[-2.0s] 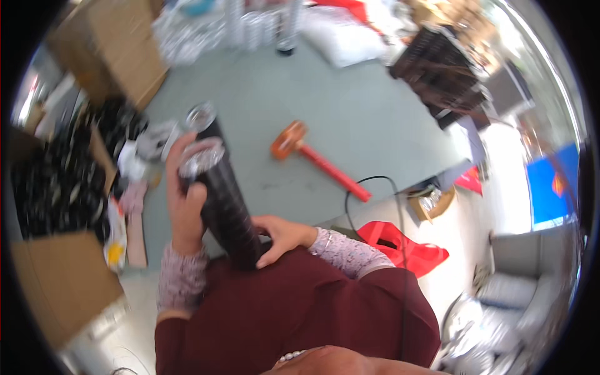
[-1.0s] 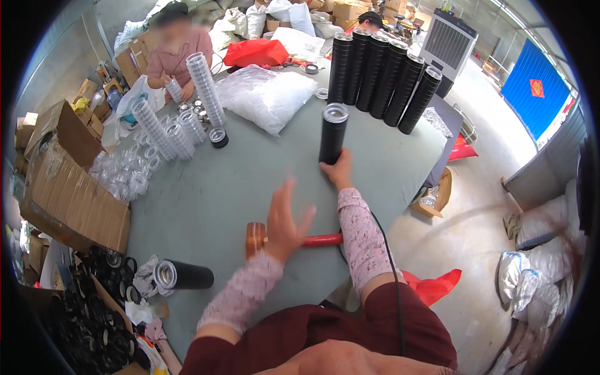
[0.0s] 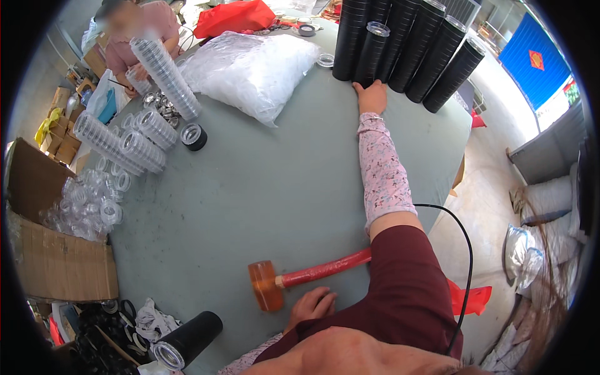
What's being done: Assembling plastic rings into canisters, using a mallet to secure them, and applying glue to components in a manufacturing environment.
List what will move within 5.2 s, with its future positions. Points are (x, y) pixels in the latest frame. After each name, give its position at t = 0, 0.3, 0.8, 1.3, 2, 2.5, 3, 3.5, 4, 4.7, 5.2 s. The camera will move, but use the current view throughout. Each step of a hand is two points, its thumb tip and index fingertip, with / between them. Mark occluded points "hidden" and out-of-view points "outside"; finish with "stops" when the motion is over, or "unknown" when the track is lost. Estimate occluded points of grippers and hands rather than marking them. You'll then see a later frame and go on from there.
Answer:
stack of black lids with clear inserts: (188, 341) (188, 341) (193, 318) (182, 271) (352, 89) (349, 88) (385, 27) (383, 15) stops
single black lid with clear insert: hidden hidden hidden hidden hidden hidden hidden hidden (347, 92) outside hidden
left hand: (331, 305)/(333, 295) (337, 297)/(337, 292) (345, 296)/(345, 277) (342, 306)/(346, 294) (415, 308)/(420, 302) (416, 297)/(423, 289) (413, 297)/(417, 291) (413, 292)/(416, 287) (417, 300)/(419, 296) stops
right hand: (355, 86)/(375, 86) (360, 82)/(372, 87) (226, 324)/(198, 302) (215, 291)/(194, 257) (338, 124)/(354, 102) (344, 98)/(370, 75) (371, 42)/(396, 29) (375, 20)/(405, 13) (341, 107)/(346, 71) (385, 1)/outside (362, 28)/(374, 19)

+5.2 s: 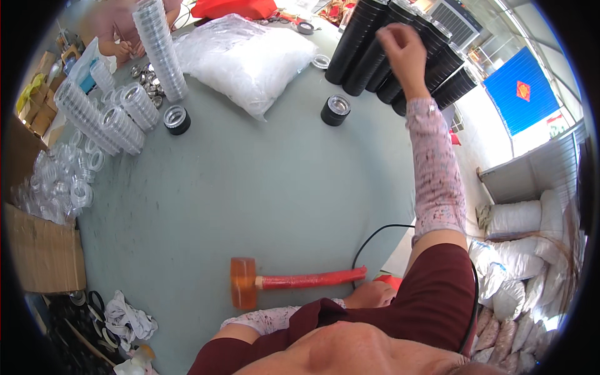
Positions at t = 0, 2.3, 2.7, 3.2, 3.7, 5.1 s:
single black lid with clear insert: (333, 116) (333, 116) (333, 116) (333, 116) (415, 78) hidden
single black lid with clear insert: (337, 107) (481, 47) (463, 48) hidden hidden hidden
right hand: (375, 38)/(387, 31) (471, 42)/(486, 44) (456, 46)/(469, 43) (353, 96)/(367, 77) (400, 79)/(422, 71) (411, 121)/(426, 122)

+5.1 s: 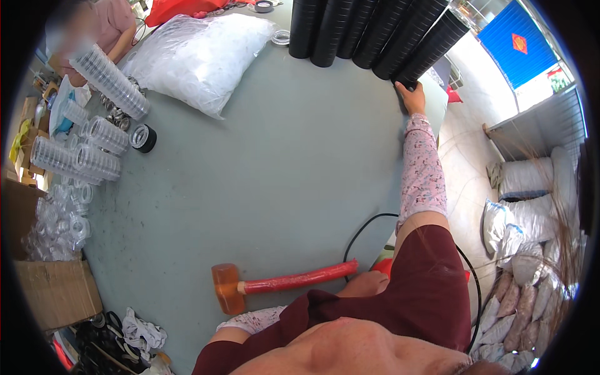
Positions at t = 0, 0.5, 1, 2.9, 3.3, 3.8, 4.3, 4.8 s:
short black lid stack with clear insert: (142, 138) (142, 138) (142, 138) (142, 138) (142, 138) (153, 126) (113, 159) (69, 185)
right hand: (396, 82)/(413, 82) (405, 89)/(415, 91) (442, 234)/(393, 193) unknown

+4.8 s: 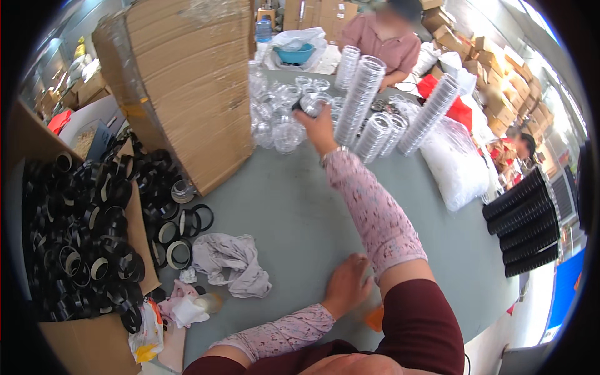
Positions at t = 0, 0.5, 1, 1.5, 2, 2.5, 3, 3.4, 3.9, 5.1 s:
orange mallet with red handle: (376, 320) (376, 320) (376, 320) (376, 320) (382, 314) (388, 308) (458, 286) (461, 300) stops
glue squeeze bottle: (210, 303) (210, 303) (210, 303) (210, 303) (210, 303) (210, 303) (210, 303) (217, 319) (228, 340) (301, 328)
white tissue: (190, 310) (190, 310) (190, 310) (190, 310) (190, 310) (190, 310) (190, 310) (190, 310) (174, 336) (239, 236)
bunch of black plastic rings: hidden hidden hidden hidden hidden hidden (177, 234) (177, 234) (177, 234) (175, 198)
left hand: (364, 278)/(361, 261) (367, 277)/(367, 261) (366, 326)/(363, 317) outside unknown
right hand: (290, 115)/(312, 105) (312, 105)/(326, 96) (411, 47)/(416, 53) (451, 142)/(449, 141) (366, 232)/(366, 224) (382, 332)/(388, 307) (443, 296)/(454, 284) (229, 319)/(222, 298) (226, 351)/(223, 329) (296, 344)/(295, 315)

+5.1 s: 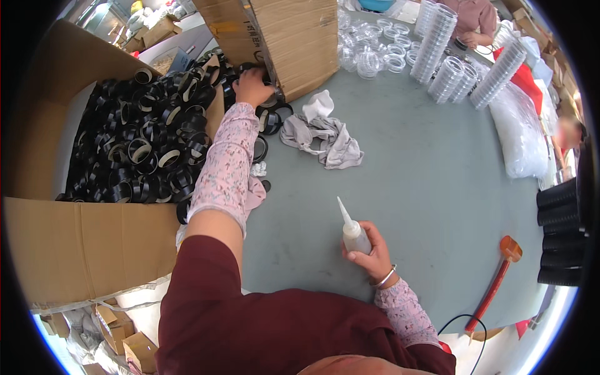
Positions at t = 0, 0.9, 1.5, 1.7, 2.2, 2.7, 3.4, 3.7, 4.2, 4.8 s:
glue squeeze bottle: (355, 238) (412, 215) (414, 213) (407, 210) (412, 210) (411, 214) (402, 206) stops
white tissue: (318, 105) (318, 105) (333, 110) (283, 109) stops
crumpled grey cloth: (322, 141) (322, 141) (325, 148) (279, 134) (276, 138) stops
bunch of black plastic rings: (262, 108) (328, 227) (331, 230) (331, 230) (331, 230) (331, 230) (335, 223) (328, 222) stops
handful of black plastic rings: hidden hidden hidden hidden hidden hidden (181, 186) (176, 173) (193, 168) (314, 158)
clear plastic lid insert: hidden (362, 209) (367, 214) (367, 214) (374, 216) (416, 89) hidden hidden hidden hidden
left hand: (271, 87)/(263, 72) (350, 249)/(359, 218) (326, 142)/(334, 124) (273, 125)/(276, 113) (353, 212)/(386, 204) (369, 205)/(372, 170) (315, 242)/(302, 195) (191, 194)/(184, 163) (206, 183)/(200, 166) (222, 202)/(208, 185)
right hand: (345, 255)/(353, 227) (412, 219)/(403, 197) (418, 220)/(407, 198) (410, 216)/(400, 194) (418, 211)/(407, 189) (412, 217)/(402, 196) (397, 205)/(403, 191) stops

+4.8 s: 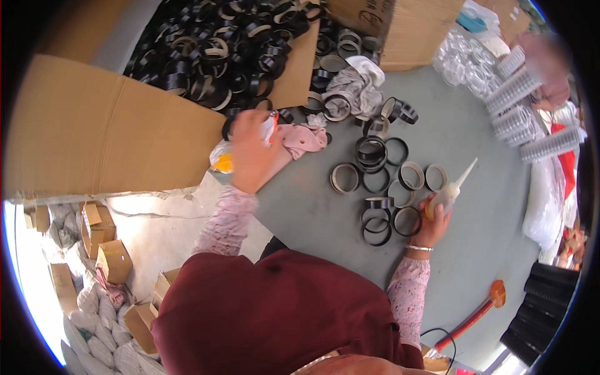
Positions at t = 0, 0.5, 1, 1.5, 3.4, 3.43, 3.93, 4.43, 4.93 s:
glue squeeze bottle: (442, 202) (429, 179) (475, 232) (473, 230) (386, 374) (382, 371) (374, 362) (382, 367) (408, 365)
bunch of black plastic rings: (386, 189) (386, 189) (379, 170) (380, 159) stops
black plastic ring: hidden (486, 115) (486, 115) (480, 112) (363, 311) (362, 310) (368, 307) (379, 319) (380, 329)
left hand: (276, 132)/(269, 110) (312, 138)/(314, 123) (384, 227)/(400, 212) (466, 108)/(477, 99) (360, 267)/(367, 295) (360, 266)/(366, 295) (363, 265)/(370, 294) (363, 324)/(383, 279) (355, 332)/(390, 310)
right hand: (439, 204)/(442, 191) (423, 180)/(428, 170) (472, 230)/(476, 223) (468, 231)/(473, 221) outside outside (350, 361)/(389, 363) (356, 366)/(398, 367) outside/(428, 354)

